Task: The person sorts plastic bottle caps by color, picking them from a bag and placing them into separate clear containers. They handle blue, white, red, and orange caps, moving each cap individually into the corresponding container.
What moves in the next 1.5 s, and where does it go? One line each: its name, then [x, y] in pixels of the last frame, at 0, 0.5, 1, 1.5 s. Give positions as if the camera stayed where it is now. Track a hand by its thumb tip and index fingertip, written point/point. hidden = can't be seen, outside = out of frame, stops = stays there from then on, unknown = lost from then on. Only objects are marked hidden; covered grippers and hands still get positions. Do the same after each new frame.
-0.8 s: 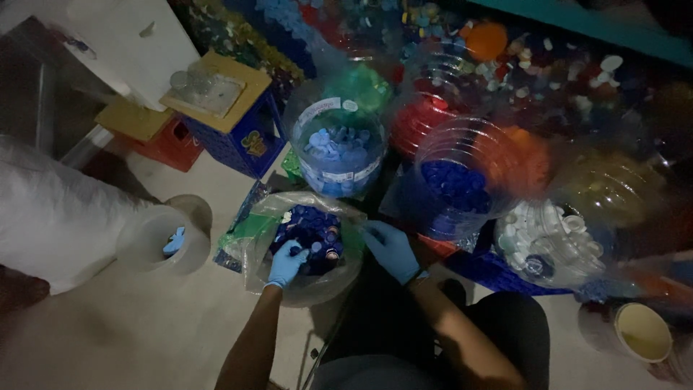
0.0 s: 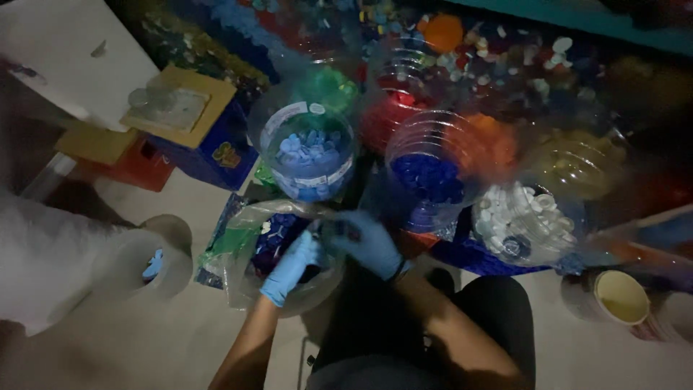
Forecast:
left hand: [314, 228]/[318, 226] [294, 270]/[289, 268] [293, 258]/[288, 253] [284, 257]/[284, 248]
right hand: [334, 238]/[338, 215] [424, 180]/[436, 157] [404, 203]/[404, 185] [398, 228]/[400, 217]

